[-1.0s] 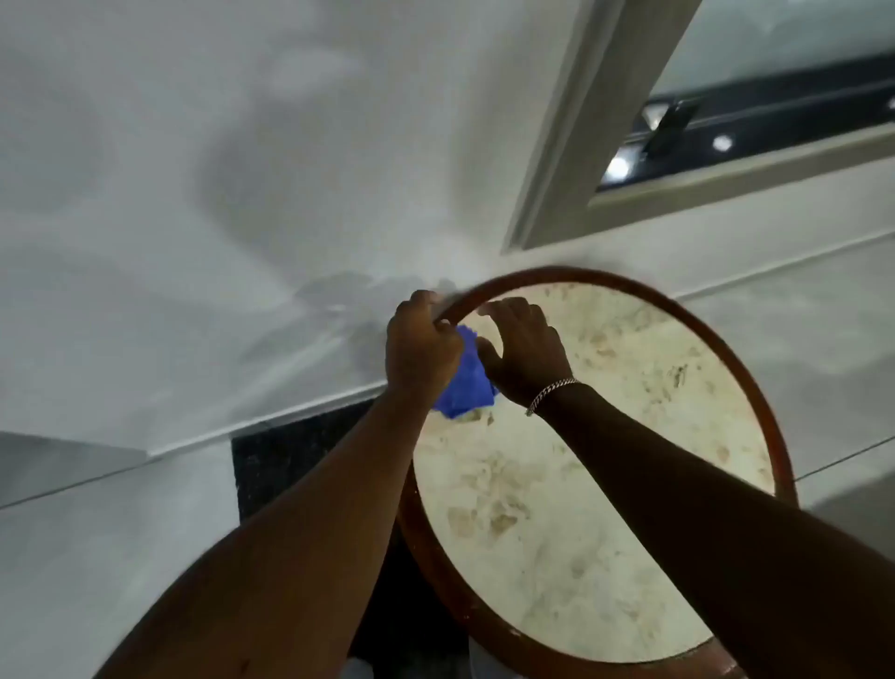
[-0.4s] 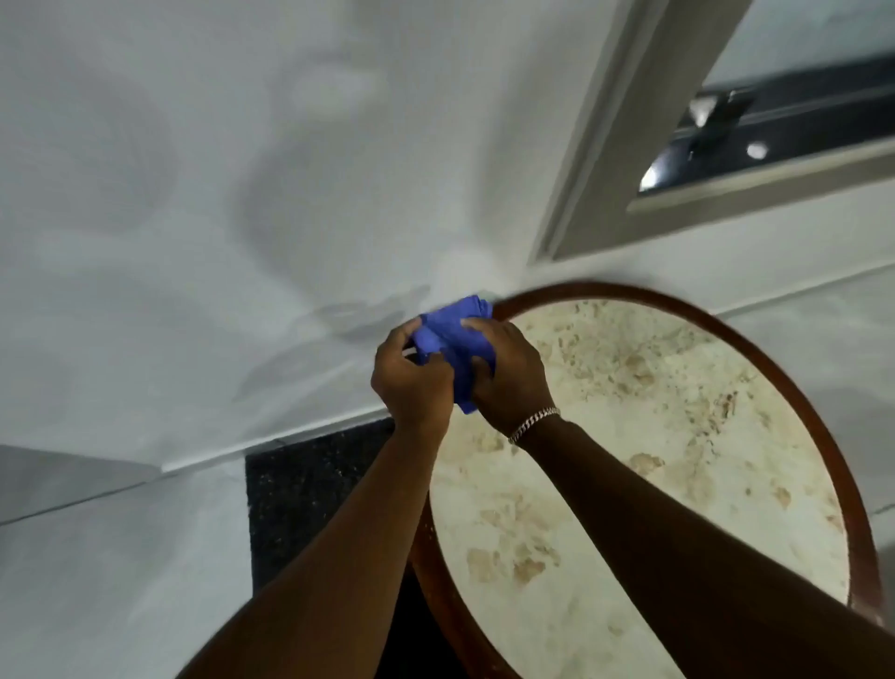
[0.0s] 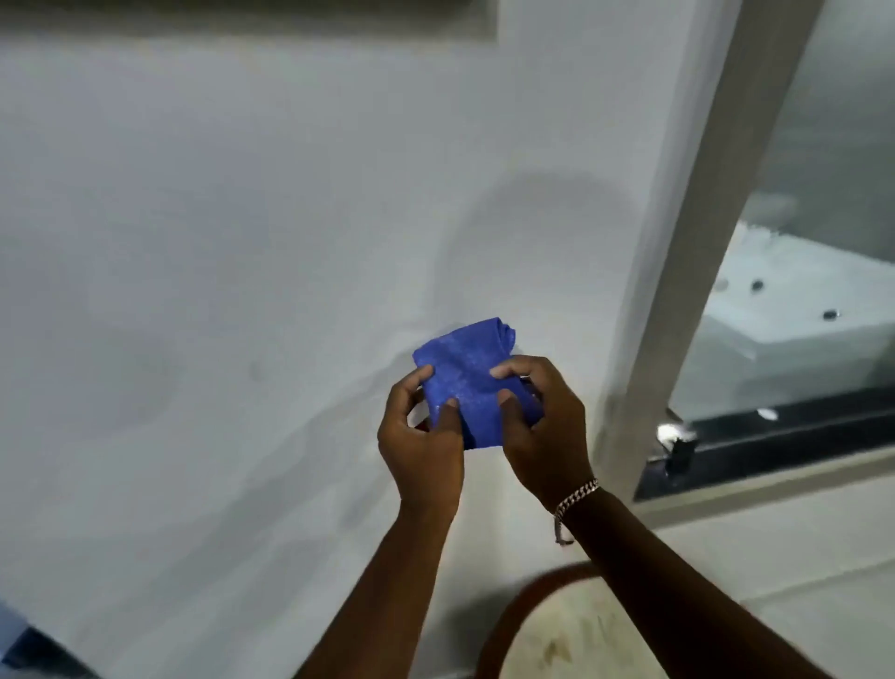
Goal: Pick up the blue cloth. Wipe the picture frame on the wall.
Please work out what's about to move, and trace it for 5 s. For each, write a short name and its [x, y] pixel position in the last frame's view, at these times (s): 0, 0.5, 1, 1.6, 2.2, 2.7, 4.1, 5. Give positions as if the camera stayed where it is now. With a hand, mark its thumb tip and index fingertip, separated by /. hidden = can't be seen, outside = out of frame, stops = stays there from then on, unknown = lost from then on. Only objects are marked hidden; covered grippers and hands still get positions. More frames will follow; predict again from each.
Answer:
blue cloth: [473, 381] outside outside outside outside outside outside outside
left hand: [451, 404]/[433, 371] outside outside outside outside outside outside outside
right hand: [511, 392]/[501, 373] outside outside outside outside outside outside outside

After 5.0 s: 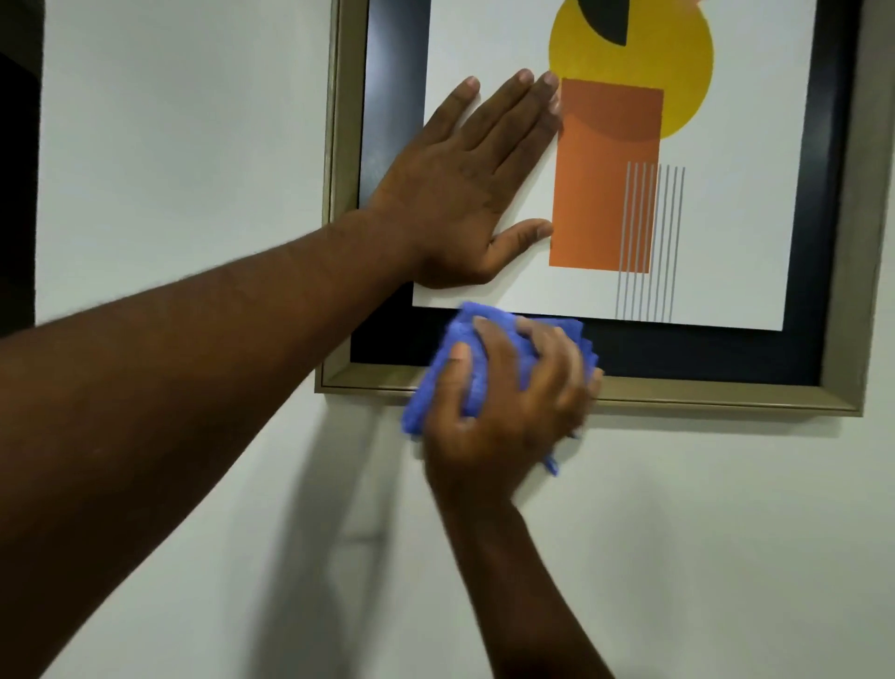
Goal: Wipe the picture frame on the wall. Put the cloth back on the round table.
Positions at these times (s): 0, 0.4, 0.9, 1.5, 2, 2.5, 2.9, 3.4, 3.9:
blue cloth: [499, 371] [474, 380] [686, 392] [474, 371] [724, 386] [745, 403] [800, 411] outside outside
left hand: [549, 219]/[552, 94] [555, 211]/[550, 88] [557, 214]/[551, 90] [555, 215]/[554, 97] [547, 218]/[548, 107] [704, 396]/[632, 329] [750, 417]/[715, 400] outside outside
right hand: [472, 350]/[487, 327] [449, 349]/[459, 333] [677, 368]/[677, 357] [444, 353]/[450, 328] [711, 366]/[698, 335] [757, 417]/[737, 351] [805, 434]/[877, 396] outside outside

